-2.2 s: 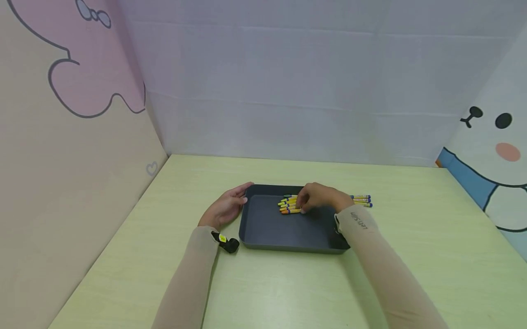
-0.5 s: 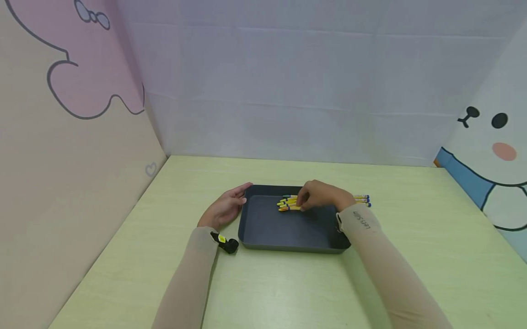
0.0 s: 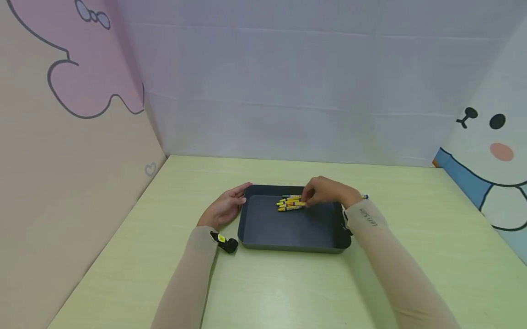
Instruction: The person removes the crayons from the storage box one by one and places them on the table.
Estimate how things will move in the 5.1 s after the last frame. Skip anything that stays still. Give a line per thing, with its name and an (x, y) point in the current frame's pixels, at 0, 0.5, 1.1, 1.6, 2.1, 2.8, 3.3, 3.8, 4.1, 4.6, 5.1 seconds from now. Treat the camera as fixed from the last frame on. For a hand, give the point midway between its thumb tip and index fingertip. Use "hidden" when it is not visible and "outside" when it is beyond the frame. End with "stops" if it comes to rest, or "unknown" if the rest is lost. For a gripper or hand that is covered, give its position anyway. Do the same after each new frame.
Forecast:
orange crayon: (301, 204) (312, 200) (323, 198) (332, 196) (345, 194) (356, 198) (359, 204) stops
right hand: (303, 205) (311, 201) (328, 200) (337, 197) (349, 197) (363, 201) (363, 205) stops

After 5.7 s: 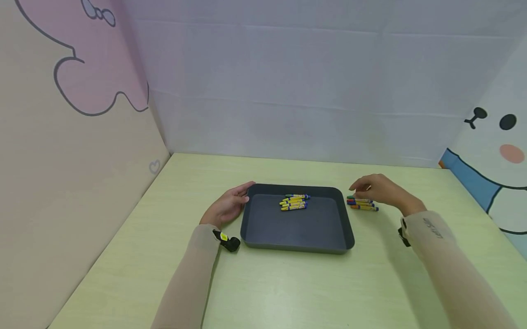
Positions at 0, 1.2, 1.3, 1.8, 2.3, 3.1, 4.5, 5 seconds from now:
right hand: (351, 193) (313, 191) (310, 192) (301, 199) (296, 203) (295, 208) (296, 207) (301, 202)

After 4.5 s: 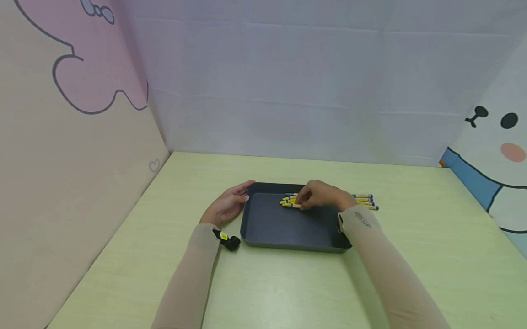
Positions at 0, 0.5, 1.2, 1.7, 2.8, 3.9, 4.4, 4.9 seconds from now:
yellow crayon: (295, 206) (300, 200) (316, 197) (330, 196) (357, 200) (364, 210) stops
right hand: (297, 206) (301, 201) (317, 197) (332, 197) (358, 200) (364, 210) stops

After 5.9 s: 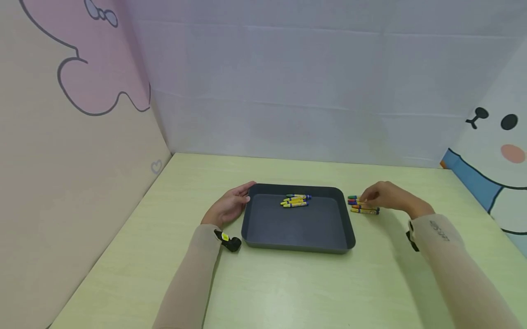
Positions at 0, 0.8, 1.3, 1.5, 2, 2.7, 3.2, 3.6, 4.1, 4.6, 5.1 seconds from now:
right hand: (360, 204) (343, 192) (324, 191) (316, 191) (301, 196) (297, 202) stops

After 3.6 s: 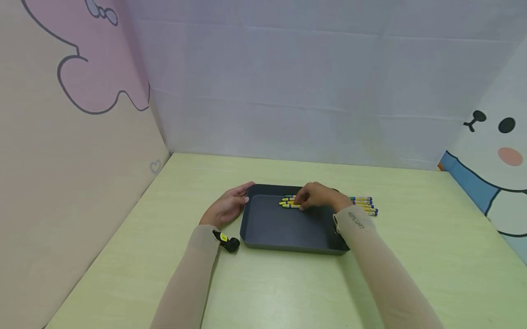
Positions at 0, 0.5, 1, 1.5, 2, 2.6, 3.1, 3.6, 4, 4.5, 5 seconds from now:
light yellow-green crayon: (295, 207) (295, 207) (295, 207) (296, 205) (300, 200) (314, 198) (335, 196) (350, 199) (359, 203) (364, 209) (368, 215)
right hand: (296, 207) (296, 207) (296, 207) (297, 205) (301, 200) (315, 198) (336, 197) (351, 200) (360, 204) (366, 209) (369, 216)

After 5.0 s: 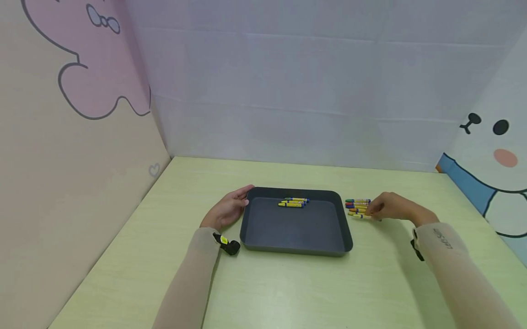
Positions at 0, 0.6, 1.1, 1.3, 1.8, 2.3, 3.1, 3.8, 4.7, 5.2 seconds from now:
right hand: (367, 218) (365, 220) (364, 219) (364, 219) (363, 216) (355, 204) (327, 194) (309, 195) (294, 202) (294, 204)

